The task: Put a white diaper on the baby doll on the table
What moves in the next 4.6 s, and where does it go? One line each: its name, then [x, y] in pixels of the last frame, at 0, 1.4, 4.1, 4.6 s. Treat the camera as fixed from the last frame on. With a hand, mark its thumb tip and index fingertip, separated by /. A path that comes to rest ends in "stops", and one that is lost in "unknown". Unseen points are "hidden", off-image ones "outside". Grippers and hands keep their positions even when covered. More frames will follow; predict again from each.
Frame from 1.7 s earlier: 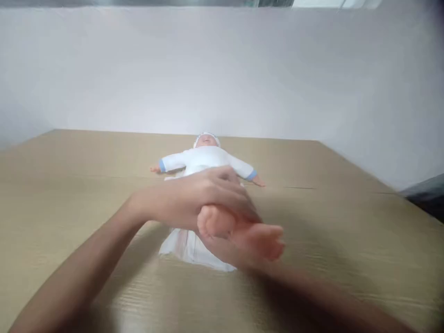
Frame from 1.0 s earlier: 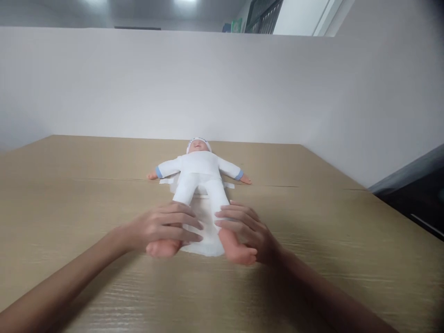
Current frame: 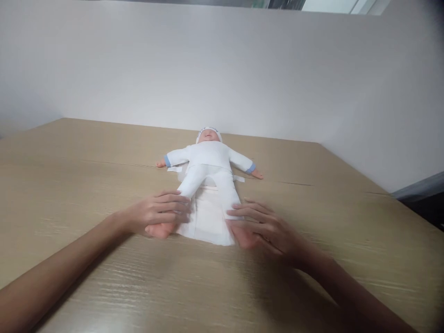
white diaper with orange print: [208, 210] [214, 194] stops
left hand: [172, 235]/[192, 223] [170, 287]/[188, 269] [198, 168]/[192, 175] unknown
right hand: [244, 234]/[228, 225] [231, 178]/[232, 183] [233, 174]/[234, 174] [231, 164]/[231, 172]

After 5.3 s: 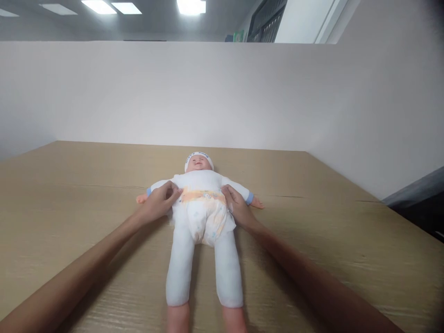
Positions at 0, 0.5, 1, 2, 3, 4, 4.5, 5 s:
white diaper with orange print: [204, 214] [209, 223] [205, 225] [204, 225] [201, 227] [202, 234] [195, 234] [191, 227]
left hand: [183, 190]/[175, 196] [227, 200]/[225, 191] [221, 206]/[220, 195] [221, 205]/[221, 198] [219, 208]/[220, 206] [225, 221]/[223, 208] [219, 219]/[220, 195] [214, 210]/[218, 190]
right hand: [221, 185]/[225, 197] [223, 186]/[228, 200] [226, 199]/[227, 204] [227, 213]/[231, 218] [220, 207]/[221, 207] [228, 219]/[233, 225] [217, 200]/[220, 212] [208, 196]/[214, 208]

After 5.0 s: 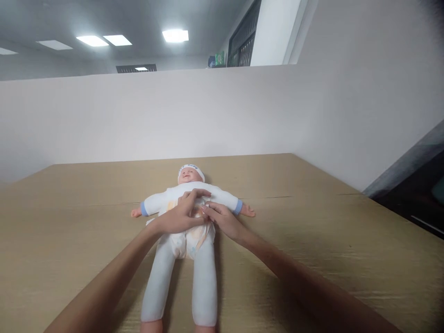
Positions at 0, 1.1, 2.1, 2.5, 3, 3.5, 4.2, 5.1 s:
white diaper with orange print: [187, 237] [184, 230] [183, 236] [185, 241] [180, 235] [180, 222] [181, 223] [183, 233]
left hand: [208, 218]/[211, 198] [167, 200]/[172, 198] [155, 212]/[156, 212] [156, 208]/[157, 207] [165, 203]/[167, 202] [168, 209]/[171, 206] [170, 211]/[175, 210] [172, 217]/[173, 211]
right hand: [201, 205]/[208, 216] [207, 221]/[194, 216] [164, 215]/[159, 211] [167, 222]/[169, 227] [167, 225]/[167, 204] [168, 227]/[171, 202] [170, 227]/[171, 204] [179, 215]/[173, 209]

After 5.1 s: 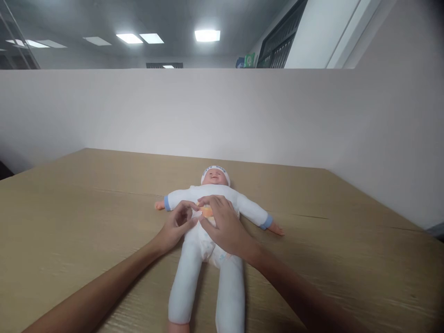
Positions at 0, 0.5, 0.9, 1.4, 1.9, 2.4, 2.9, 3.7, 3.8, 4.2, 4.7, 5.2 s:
baby doll in white outfit: [214, 192] [214, 192] [214, 192] [214, 192] [214, 192] [214, 192] [214, 192] [214, 192] [214, 192] [214, 192] [218, 202] [219, 206]
left hand: [197, 217]/[197, 211] [197, 216]/[197, 212] [195, 213]/[195, 214] [190, 209]/[190, 214] [192, 208]/[192, 212] [196, 219]/[197, 223] [192, 220]/[199, 221] [191, 220]/[205, 213] [189, 220]/[204, 212] [181, 200]/[182, 192] [179, 202]/[177, 192] [234, 206]/[236, 193]
right hand: [205, 216]/[199, 208] [206, 214]/[199, 209] [205, 213]/[199, 209] [206, 213]/[199, 209] [205, 214]/[199, 206] [206, 214]/[199, 207] [206, 212]/[199, 207] [219, 204]/[207, 198] [228, 202]/[218, 195] [268, 220]/[268, 209] [261, 225]/[261, 213] [264, 219]/[267, 209]

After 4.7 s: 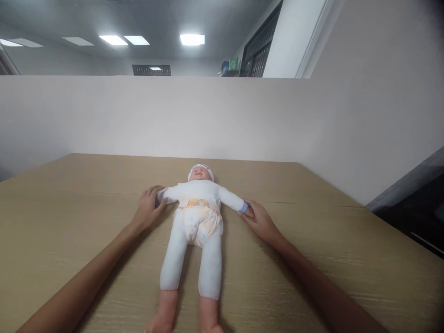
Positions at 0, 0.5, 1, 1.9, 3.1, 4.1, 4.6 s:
left hand: [168, 198]/[166, 190] [215, 197]/[217, 186] [225, 206]/[233, 191] [227, 197]/[228, 187] [172, 204]/[166, 198] [176, 201]/[168, 196] [179, 196]/[177, 188]
right hand: [239, 212]/[240, 203] [241, 207]/[244, 198] [242, 205]/[245, 196] [240, 207]/[248, 197] [236, 201]/[229, 200] [236, 192]/[233, 191] [239, 192]/[232, 195]

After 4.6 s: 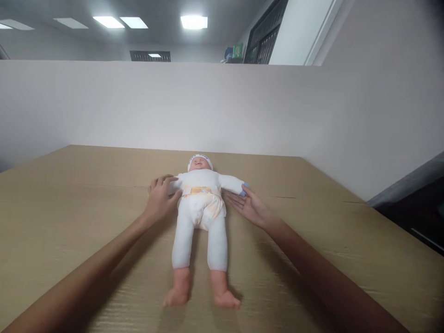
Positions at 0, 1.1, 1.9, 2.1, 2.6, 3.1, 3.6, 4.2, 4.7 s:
left hand: [179, 190]/[177, 181] [181, 238]/[188, 224] [180, 238]/[192, 225] [179, 238]/[191, 228] [194, 226]/[188, 216] [193, 227]/[189, 225] [194, 225]/[193, 226] [198, 225]/[195, 222] [190, 209]/[188, 226]
right hand: [240, 186]/[233, 189] [219, 236]/[215, 224] [212, 232]/[207, 222] [212, 233]/[206, 224] [207, 226]/[215, 214] [211, 227]/[216, 220] [209, 229]/[212, 224] [207, 224]/[208, 222] [209, 207]/[203, 210]

